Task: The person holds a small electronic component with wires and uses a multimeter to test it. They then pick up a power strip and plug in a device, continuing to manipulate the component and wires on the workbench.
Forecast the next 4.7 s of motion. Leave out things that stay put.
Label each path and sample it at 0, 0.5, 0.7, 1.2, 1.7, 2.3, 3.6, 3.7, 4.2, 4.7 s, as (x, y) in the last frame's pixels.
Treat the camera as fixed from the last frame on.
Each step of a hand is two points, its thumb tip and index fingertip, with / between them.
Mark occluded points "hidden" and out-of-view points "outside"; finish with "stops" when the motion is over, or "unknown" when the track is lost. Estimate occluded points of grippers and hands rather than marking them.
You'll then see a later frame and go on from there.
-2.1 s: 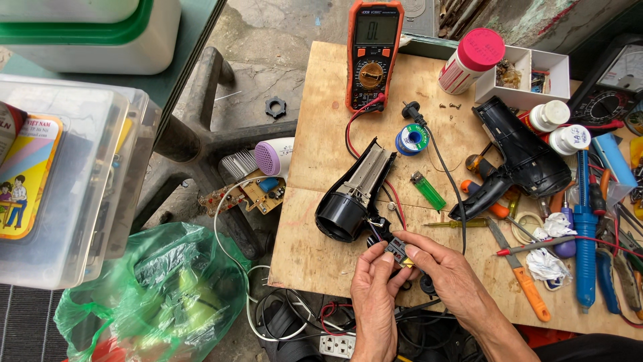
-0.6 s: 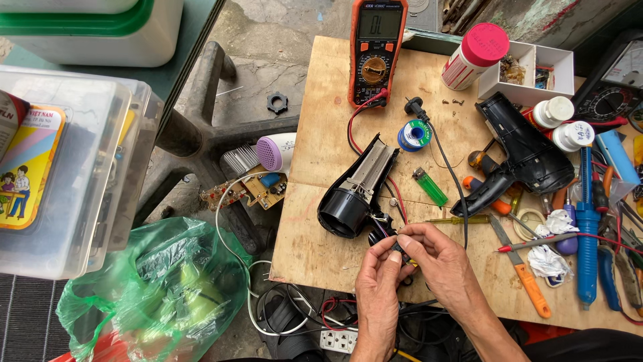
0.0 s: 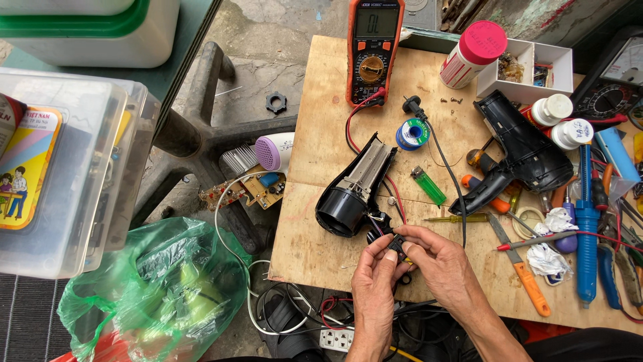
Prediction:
left hand: (391, 254)/(391, 238) (378, 248)/(383, 241) (378, 250)/(380, 239) (391, 263)/(383, 234) (380, 255)/(380, 239) (369, 248)/(377, 240) (388, 261)/(383, 242) (387, 261)/(383, 241) (397, 266)/(385, 240) (399, 264)/(387, 240)
right hand: (407, 245)/(395, 232) (399, 262)/(390, 235) (396, 270)/(388, 235) (396, 268)/(396, 237) (391, 271)/(390, 240) (388, 273)/(388, 240) (396, 274)/(397, 241) (396, 273)/(397, 241) (401, 271)/(400, 238) (401, 274)/(400, 238)

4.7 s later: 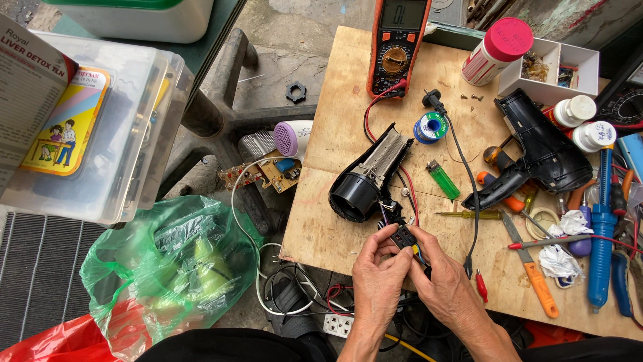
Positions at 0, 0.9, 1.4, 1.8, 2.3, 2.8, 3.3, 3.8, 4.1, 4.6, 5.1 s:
left hand: (408, 250)/(397, 227) (377, 235)/(372, 218) (391, 232)/(391, 218) (392, 229)/(391, 219) (391, 227)/(390, 218) (384, 225)/(390, 220) (387, 227)/(389, 222) (391, 229)/(392, 222) (392, 230)/(393, 223) (392, 230)/(395, 224) (394, 234)/(394, 216)
right hand: (409, 261)/(410, 226) (412, 246)/(411, 225) (412, 239)/(402, 218) (413, 238)/(403, 218) (414, 234)/(406, 225) (417, 234)/(409, 230) (415, 234)/(413, 235) (418, 232)/(412, 227) stops

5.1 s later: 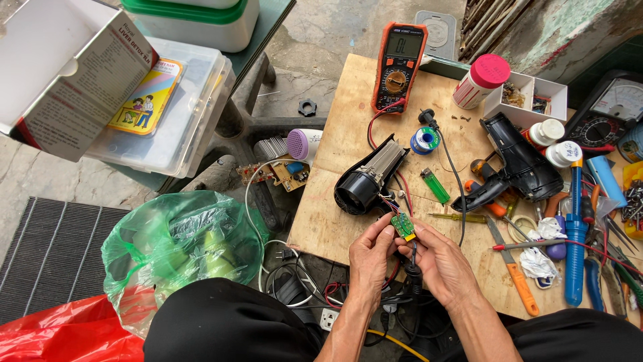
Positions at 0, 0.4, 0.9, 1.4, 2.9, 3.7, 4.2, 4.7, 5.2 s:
small switch circuit board with wires: (404, 226) (403, 226) (403, 227) (397, 226) (387, 229) (379, 236) stops
left hand: (391, 227)/(392, 214) (394, 229)/(391, 214) (395, 230)/(392, 215) (398, 229)/(393, 212) (379, 226)/(381, 224) (371, 227)/(377, 223) (372, 223)/(380, 227) stops
right hand: (416, 231)/(406, 220) (413, 230)/(405, 216) (413, 231)/(406, 217) (408, 234)/(404, 219) (387, 243)/(389, 222) (384, 241)/(385, 237) (384, 238)/(380, 235) (386, 232)/(384, 229) (388, 232)/(387, 228)

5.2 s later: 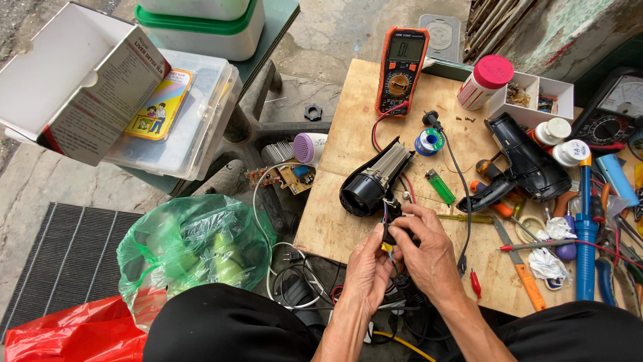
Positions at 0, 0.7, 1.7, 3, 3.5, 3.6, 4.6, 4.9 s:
right hand: (393, 232)/(392, 227) (395, 230)/(392, 226) (404, 231)/(399, 221) (407, 240)/(396, 224) (402, 244)/(399, 225) (401, 244)/(399, 225) (494, 204)/(495, 207) (517, 197)/(506, 204)

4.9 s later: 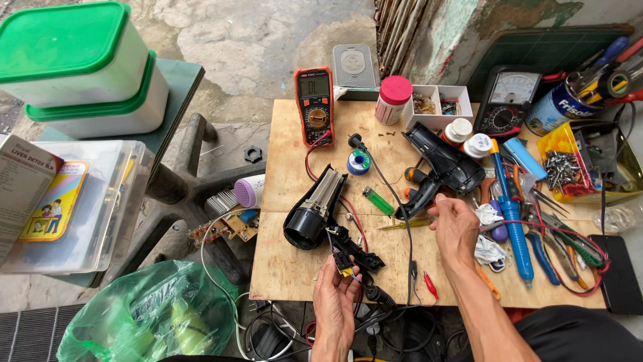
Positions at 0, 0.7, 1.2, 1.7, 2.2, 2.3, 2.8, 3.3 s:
black hair dryer shell half: (441, 166) (441, 166) (441, 166) (445, 167) (453, 169) (466, 163) (486, 173) (471, 175)
left hand: (330, 261)/(339, 255) (333, 258)/(338, 253) (338, 256)/(343, 252) (345, 257)/(338, 251) (340, 255)/(338, 250) (339, 255)/(338, 250) (338, 255)/(337, 250) (323, 260)/(323, 252)
right hand: (440, 197)/(434, 204) (395, 249)/(397, 230) (467, 249)/(470, 238) (417, 199)/(413, 202) (430, 199)/(423, 206) (439, 204)/(433, 210) (477, 216)/(469, 225) (447, 188)/(446, 193)

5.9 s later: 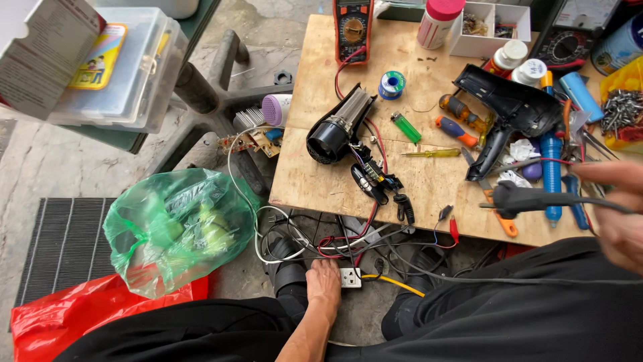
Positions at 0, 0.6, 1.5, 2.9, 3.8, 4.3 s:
black power plug with cord: (512, 199) (574, 125) (373, 261) stops
white power strip: (348, 278) (364, 331) (346, 259) (356, 259) (351, 257) (356, 261)
left hand: (330, 273)/(332, 266) (364, 358)/(357, 316) (309, 234)/(345, 232) (336, 236)/(365, 234) (326, 234)/(358, 230) (332, 236)/(365, 235)
right hand: (598, 221)/(578, 162) (587, 195)/(580, 132) (377, 271)/(376, 261) (371, 264)/(371, 261) (377, 262)/(381, 262) (373, 265)/(375, 263)

